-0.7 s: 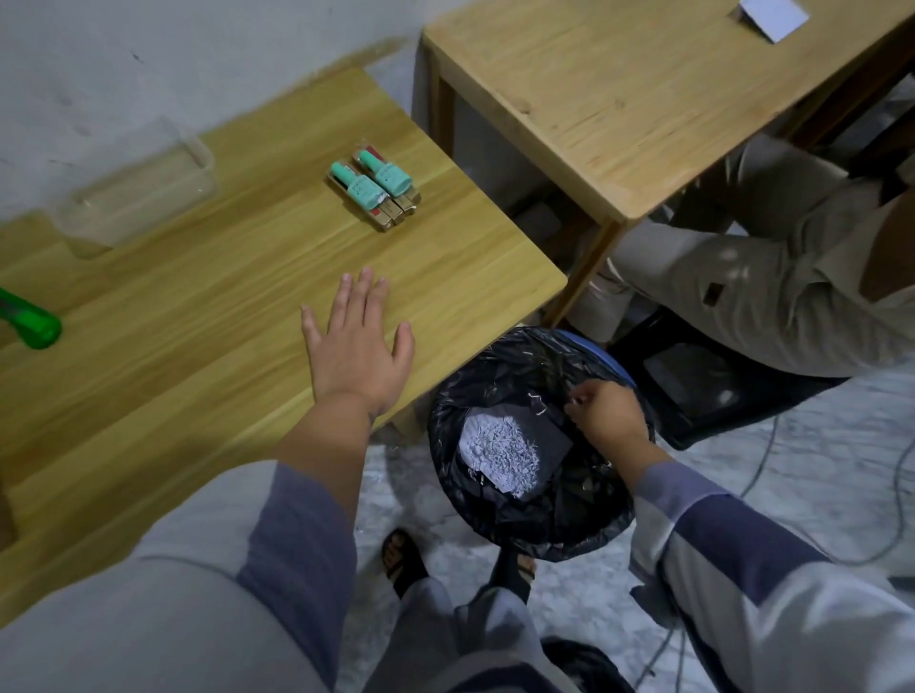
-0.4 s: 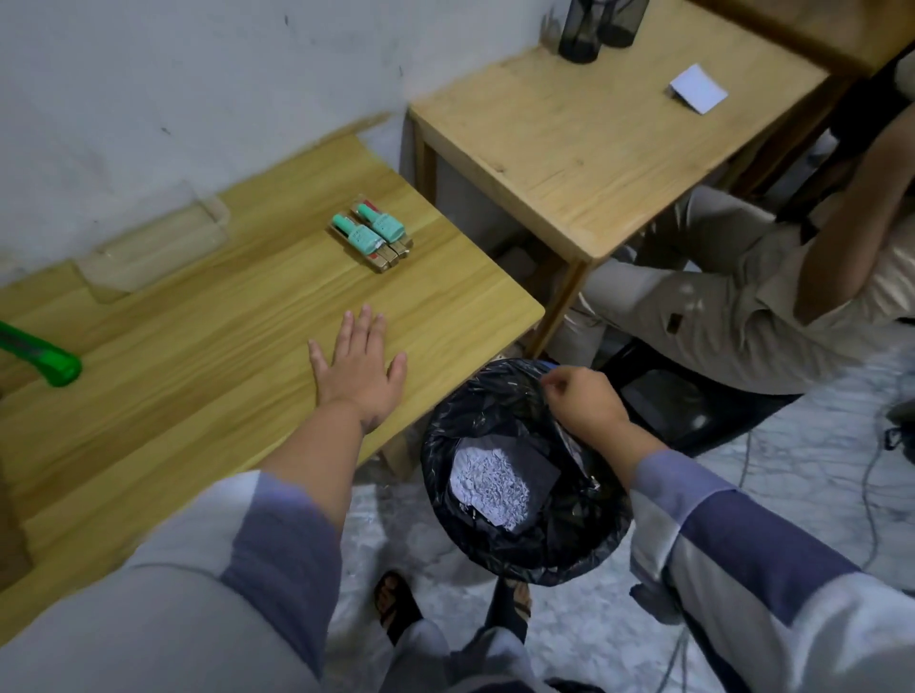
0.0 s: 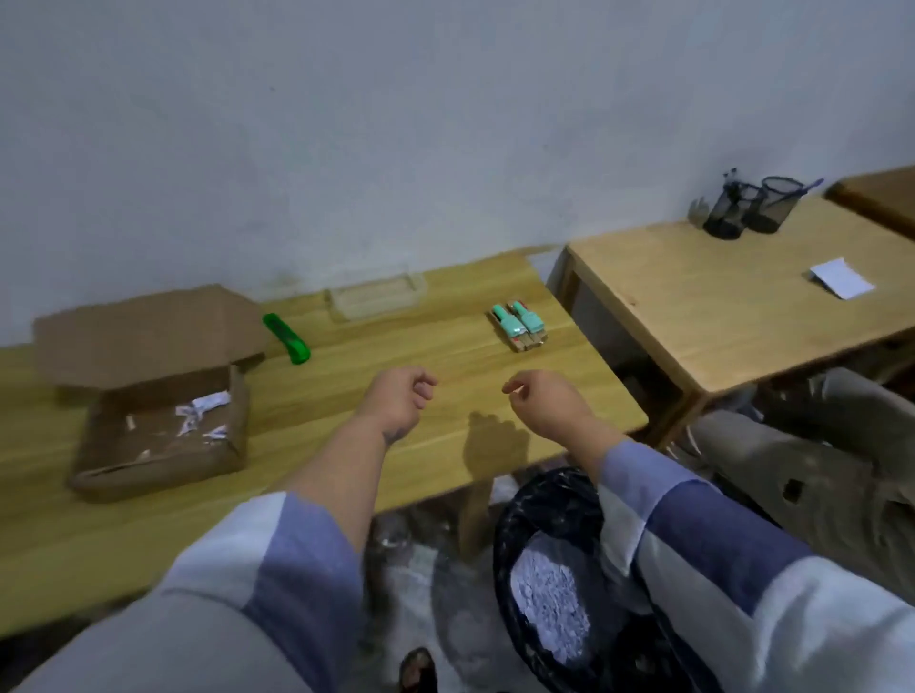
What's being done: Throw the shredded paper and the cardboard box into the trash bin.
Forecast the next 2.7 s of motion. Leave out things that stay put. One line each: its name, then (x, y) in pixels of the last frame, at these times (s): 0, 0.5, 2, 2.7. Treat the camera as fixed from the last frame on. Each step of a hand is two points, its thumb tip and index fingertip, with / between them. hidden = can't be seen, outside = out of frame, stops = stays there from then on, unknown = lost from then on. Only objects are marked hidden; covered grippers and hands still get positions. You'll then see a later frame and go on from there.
open cardboard box with paper shreds: (157, 407) (157, 407) (642, 444) (628, 588)
left hand: (409, 395)/(430, 392) (105, 460)/(131, 443) (577, 425)/(587, 387) (588, 561)/(591, 560)
right hand: (517, 390)/(503, 389) (247, 402)/(236, 396) (714, 480)/(719, 428) (675, 606)/(672, 595)

